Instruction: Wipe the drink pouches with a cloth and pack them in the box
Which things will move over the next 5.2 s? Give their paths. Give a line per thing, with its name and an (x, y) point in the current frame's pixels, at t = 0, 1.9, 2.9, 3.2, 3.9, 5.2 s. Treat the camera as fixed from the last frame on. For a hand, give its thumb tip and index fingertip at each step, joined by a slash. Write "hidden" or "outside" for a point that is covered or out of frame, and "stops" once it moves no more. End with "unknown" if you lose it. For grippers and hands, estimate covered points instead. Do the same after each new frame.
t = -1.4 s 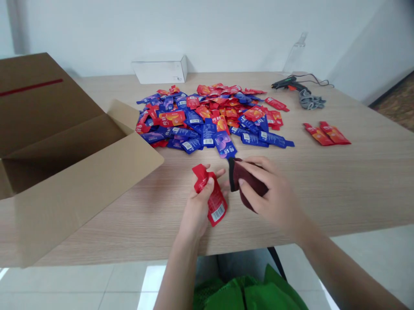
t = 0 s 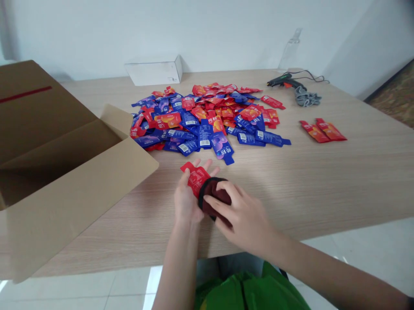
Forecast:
dark maroon cloth with black trim: (217, 198) (257, 170) (257, 170) (257, 170) (240, 202) (216, 186)
red drink pouch: (198, 182) (339, 122) (344, 129) stops
red drink pouch: (268, 115) (268, 115) (264, 107) (287, 95) (203, 210) hidden
right hand: (219, 211)/(205, 197) (337, 123)/(344, 118) (259, 115)/(261, 115) (278, 100)/(279, 100) (241, 205)/(233, 192) (214, 194)/(206, 177)

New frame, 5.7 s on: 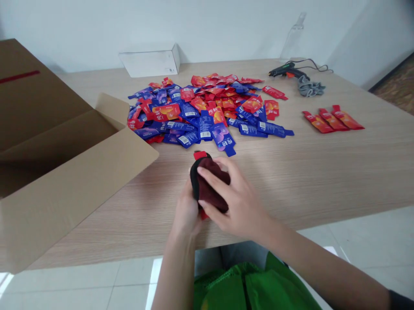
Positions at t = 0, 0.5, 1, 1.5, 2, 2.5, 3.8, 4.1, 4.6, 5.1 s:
dark maroon cloth with black trim: (211, 183) (208, 181) (212, 182) (217, 174) (222, 178) (244, 195) (228, 203) (233, 194) (257, 199) (223, 168)
red drink pouch: (203, 185) (200, 170) (205, 181) (201, 178) (203, 177) (202, 178) (197, 174) (204, 172) (227, 174) (214, 180)
left hand: (194, 168)/(208, 169) (189, 159)/(211, 154) (197, 161)/(213, 157) (198, 162)/(208, 153) (197, 160)/(207, 150) (205, 163)/(204, 149) (184, 158)/(191, 143) (196, 162)/(203, 147) (232, 168)/(232, 167) (217, 168)/(224, 164)
right hand: (208, 200)/(202, 171) (205, 197)/(195, 176) (212, 196)/(200, 178) (217, 191)/(203, 172) (222, 190)/(208, 171) (232, 173)/(223, 162) (232, 218)/(210, 200) (221, 204)/(219, 170) (234, 177)/(229, 172) (221, 177)/(214, 157)

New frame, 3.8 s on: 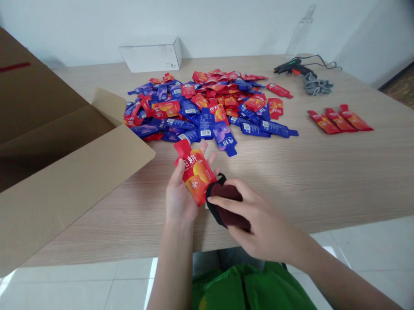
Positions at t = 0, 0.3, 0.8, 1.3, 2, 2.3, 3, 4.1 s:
dark maroon cloth with black trim: (228, 205) (233, 197) (257, 202) (222, 169) (220, 173) (224, 199) (228, 166) (229, 186)
red drink pouch: (196, 174) (203, 172) (224, 174) (211, 180) (209, 175) (205, 167) (214, 177) (201, 175)
left hand: (182, 158)/(191, 142) (195, 163)/(202, 147) (233, 170)/(233, 169) (216, 170)/(224, 165) (201, 161)/(219, 160) (195, 156)/(216, 152) (205, 161)/(224, 156) (189, 156)/(210, 151)
right hand: (232, 222)/(209, 202) (220, 208)/(219, 171) (235, 180)/(229, 173) (220, 180)/(214, 157) (219, 189)/(206, 168) (226, 213)/(207, 194) (224, 180)/(214, 159) (225, 196)/(215, 177)

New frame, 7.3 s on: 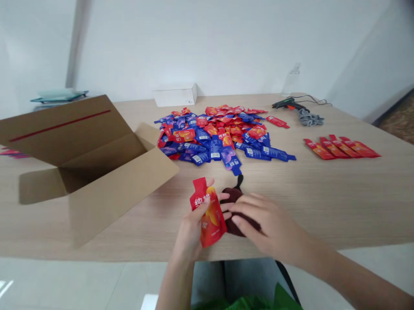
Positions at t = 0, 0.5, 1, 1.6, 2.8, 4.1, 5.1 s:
dark maroon cloth with black trim: (239, 211) (242, 193) (220, 189) (235, 190) (211, 191) (221, 187) (264, 227)
red drink pouch: (208, 214) (201, 216) (208, 215) (209, 208) (204, 192) (212, 196) (232, 184)
left hand: (214, 196)/(209, 180) (188, 193)/(212, 193) (198, 192)/(211, 192) (198, 186)/(215, 188) (192, 175)/(211, 168) (209, 177)/(209, 166) (221, 179)/(224, 172)
right hand: (233, 221)/(224, 210) (235, 194)/(230, 182) (214, 194)/(209, 182) (225, 191)/(219, 176) (212, 199)/(200, 184) (222, 194)/(211, 180) (240, 197)/(229, 198)

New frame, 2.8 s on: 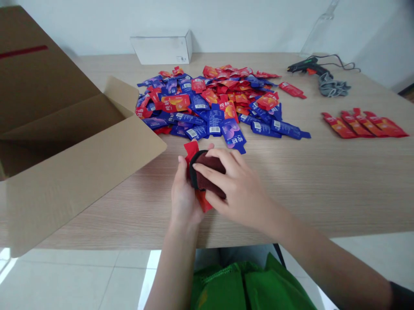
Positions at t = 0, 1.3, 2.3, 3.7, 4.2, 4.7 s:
dark maroon cloth with black trim: (208, 173) (219, 169) (265, 214) (216, 170) (216, 173) (229, 166)
red drink pouch: (200, 177) (209, 182) (236, 169) (214, 180) (215, 171) (213, 171)
left hand: (184, 155)/(209, 147) (206, 158)/(207, 145) (223, 162)/(227, 152) (201, 157)/(221, 155) (202, 152)/(223, 151) (193, 151)/(218, 144)
right hand: (211, 188)/(195, 169) (223, 180)/(210, 162) (247, 186)/(233, 187) (220, 187)/(207, 162) (223, 185)/(209, 161) (234, 177)/(219, 157)

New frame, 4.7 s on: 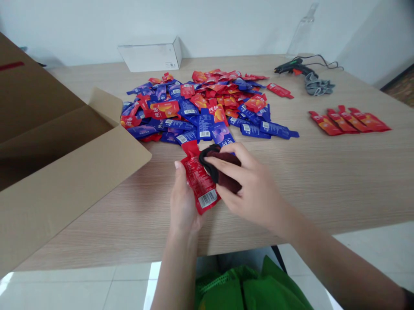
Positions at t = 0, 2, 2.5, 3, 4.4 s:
dark maroon cloth with black trim: (222, 170) (201, 163) (201, 163) (201, 163) (217, 178)
red drink pouch: (201, 178) (375, 114) (380, 118) stops
red drink pouch: (279, 90) (279, 90) (275, 84) (271, 158) (206, 211)
right hand: (220, 183)/(204, 164) (376, 96)/(378, 93) (272, 91)/(273, 87) (284, 131)/(284, 147) (214, 190)/(205, 173)

